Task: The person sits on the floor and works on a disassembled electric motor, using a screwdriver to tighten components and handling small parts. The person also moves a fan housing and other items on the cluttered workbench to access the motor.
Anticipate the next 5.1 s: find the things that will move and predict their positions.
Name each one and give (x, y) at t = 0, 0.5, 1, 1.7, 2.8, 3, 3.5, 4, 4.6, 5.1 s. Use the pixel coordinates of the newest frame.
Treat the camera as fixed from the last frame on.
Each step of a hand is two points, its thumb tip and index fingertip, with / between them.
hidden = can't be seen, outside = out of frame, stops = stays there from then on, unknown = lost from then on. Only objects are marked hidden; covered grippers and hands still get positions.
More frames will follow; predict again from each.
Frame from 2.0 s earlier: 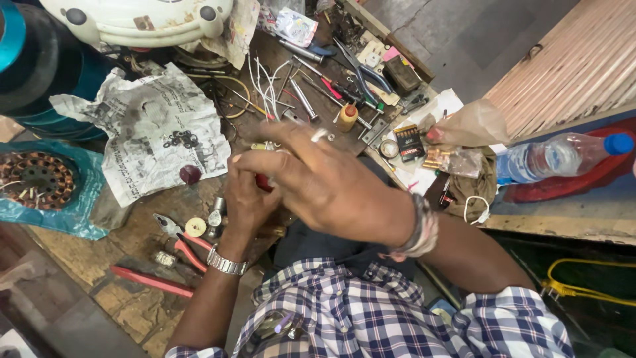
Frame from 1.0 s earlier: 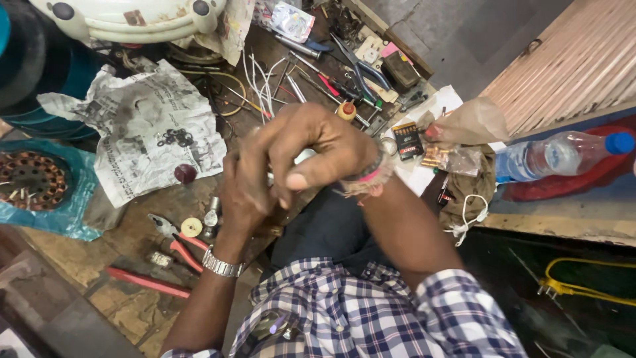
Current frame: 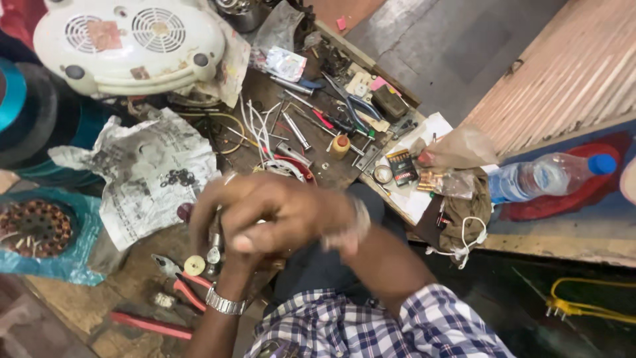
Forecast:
orange-handled screwdriver: (265, 225) (252, 218) (248, 221) (260, 230) (254, 206) (252, 202) (251, 213) (262, 199) (259, 201) (266, 217)
electric motor with red base and white wires: (289, 173) (294, 175) (291, 176) (285, 176) (279, 177) (286, 172) (283, 174) (279, 168) (285, 166) (264, 187)
left hand: (283, 222)/(260, 194) (279, 218)/(255, 187) (278, 215)/(253, 184) (276, 227)/(250, 188) (264, 206)/(262, 194) (265, 204)/(259, 187) (264, 210)/(258, 191) (275, 207)/(250, 180) (277, 209)/(266, 197) (280, 214)/(246, 186)
right hand: (243, 239)/(250, 248) (238, 234)/(239, 238) (235, 240)/(236, 238) (230, 257)/(219, 268) (218, 225)/(204, 219) (231, 211)/(228, 213) (239, 225)/(236, 215) (239, 200)/(235, 193) (243, 213)/(237, 199) (239, 222)/(239, 197)

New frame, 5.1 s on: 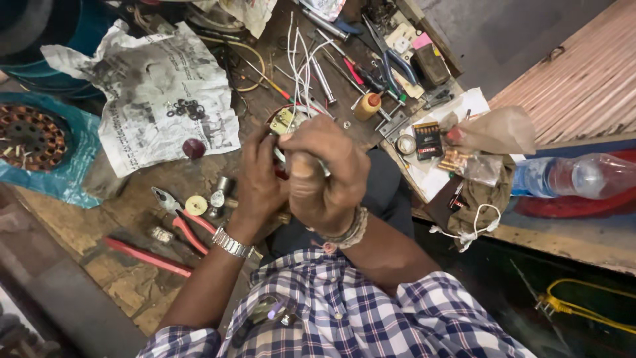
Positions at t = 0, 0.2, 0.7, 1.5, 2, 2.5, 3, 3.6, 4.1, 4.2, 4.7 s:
orange-handled screwdriver: (323, 169) (322, 166) (319, 160) (314, 149) (313, 152) (317, 153) (314, 160) (312, 144) (314, 169) (312, 166) hidden
electric motor with red base and white wires: (291, 137) (302, 173) (295, 168) hidden hidden (320, 170) (316, 175) (299, 171) (286, 168) (284, 167) (291, 177)
left hand: (303, 169)/(272, 132) (304, 171)/(271, 130) (305, 171)/(274, 132) (300, 169)/(280, 128) (320, 178)/(303, 127) (302, 176)/(283, 127) (306, 158)/(288, 123) (302, 175)/(278, 134) (302, 173)/(275, 136) (296, 176)/(273, 129) (305, 175)/(273, 130)
right hand: (297, 169)/(290, 141) (294, 171)/(285, 182) (296, 150)/(287, 161) (267, 148)/(248, 146) (292, 168)/(280, 178) (322, 179)/(303, 195) (310, 198)/(305, 197) (271, 153)/(266, 167) (286, 194)/(278, 204) (277, 163)/(267, 155) (284, 162)/(268, 163)

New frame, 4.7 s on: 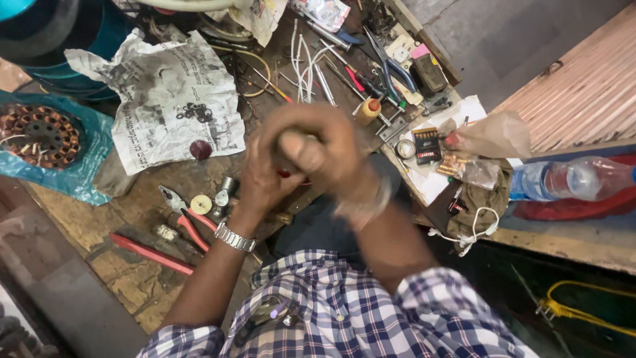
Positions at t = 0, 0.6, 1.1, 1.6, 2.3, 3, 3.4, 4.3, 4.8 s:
orange-handled screwdriver: hidden hidden hidden hidden (316, 156) (312, 129) (322, 132) (317, 128) (325, 130)
electric motor with red base and white wires: (292, 171) (296, 143) (297, 142) (291, 145) (303, 119) (292, 127) (286, 132) hidden hidden
left hand: (306, 170)/(275, 126) (304, 169)/(276, 133) (305, 167)/(277, 133) (306, 168)/(277, 133) (300, 157)/(279, 126) (303, 160)/(274, 123) (306, 162)/(280, 128) (305, 159)/(276, 125) (303, 186)/(297, 141)
right hand: (284, 141)/(270, 146) (318, 170)/(298, 133) (323, 143)/(306, 124) (307, 122)/(283, 119) (288, 136)/(278, 124) (299, 145)/(297, 160) (300, 121)/(291, 120) (277, 128)/(253, 133) (312, 149)/(287, 176)

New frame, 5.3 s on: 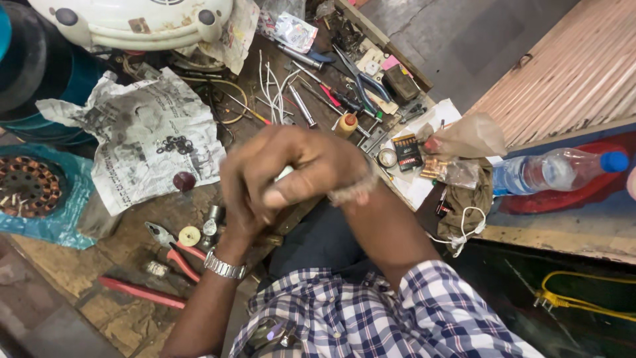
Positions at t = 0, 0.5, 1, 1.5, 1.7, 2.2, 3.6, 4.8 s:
orange-handled screwdriver: (284, 173) (280, 173) (305, 180) (302, 169) (305, 171) (292, 173) (377, 213) (280, 240)
electric motor with red base and white wires: hidden (289, 138) (270, 157) (262, 168) (268, 157) hidden (286, 164) (283, 163)
left hand: (284, 188)/(251, 152) (285, 190)/(256, 155) (284, 186)/(253, 160) (287, 192)/(253, 161) (289, 192)/(255, 160) (288, 194)/(258, 163) (292, 192)/(260, 170) (279, 203)/(239, 153)
right hand: (274, 194)/(272, 211) (246, 183)/(244, 181) (267, 167)/(253, 161) (303, 209)/(294, 221) (267, 169)/(250, 170) (277, 205)/(269, 211) (397, 204)/(403, 196) (323, 215)/(322, 207)

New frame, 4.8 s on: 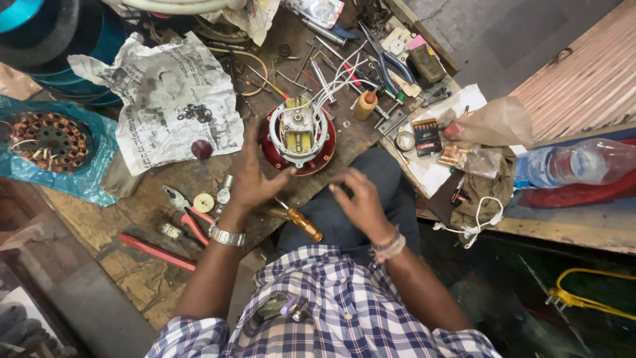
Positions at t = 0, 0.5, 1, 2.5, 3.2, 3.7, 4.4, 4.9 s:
crumpled newspaper sheet: (176, 102) (176, 102) (176, 102) (172, 103) (183, 95) (175, 130) (176, 136) (191, 131)
bunch of small metal washers: (196, 112) (196, 112) (196, 112) (196, 112) (198, 116) (192, 152) (192, 155) (200, 151)
left hand: (292, 171)/(256, 118) (233, 115)/(230, 112) (248, 124)/(242, 131) (175, 148)/(163, 144) (182, 138)/(181, 138) (170, 173)/(164, 170) (161, 178)/(157, 174) (152, 182)/(153, 176)
right hand: (334, 187)/(334, 180) (347, 153)/(353, 150) (348, 153)/(351, 150) (345, 158)/(346, 154) (264, 193)/(262, 180) (223, 150)/(234, 132) (225, 146)/(227, 137) (230, 142)/(226, 135)

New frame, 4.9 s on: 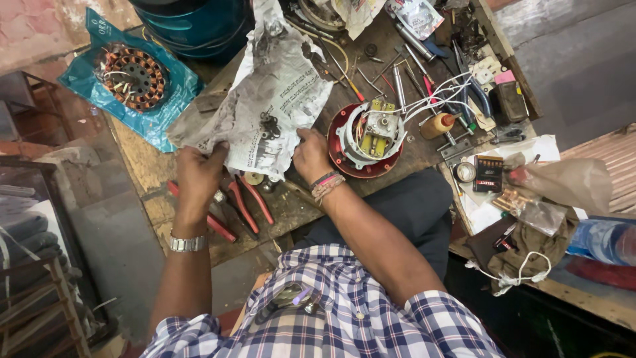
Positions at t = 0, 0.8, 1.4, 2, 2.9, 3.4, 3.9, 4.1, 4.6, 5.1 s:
crumpled newspaper sheet: (266, 104) (281, 113) (290, 112) (279, 105) (280, 109) (268, 105) (239, 98) (242, 103) (235, 103) (248, 104)
bunch of small metal washers: (269, 126) (298, 137) (297, 137) (297, 138) hidden hidden (299, 152) (299, 155) (320, 199) (340, 204)
left hand: (225, 144)/(226, 138) (231, 160)/(237, 137) (246, 161)/(253, 142) (241, 152)/(241, 135) (236, 158)/(239, 137) (212, 138)/(214, 125) (208, 139)/(206, 132) (207, 137)/(197, 125) (283, 134)/(277, 126) (290, 143)/(285, 139)
right hand: (297, 125)/(294, 117) (300, 118)/(296, 108) (297, 111)/(284, 101) (295, 114)/(278, 112) (288, 112)/(275, 108) (288, 120)/(283, 115) (298, 128)/(287, 133) (296, 133)/(285, 136) (319, 182)/(308, 185) (343, 185)/(333, 189)

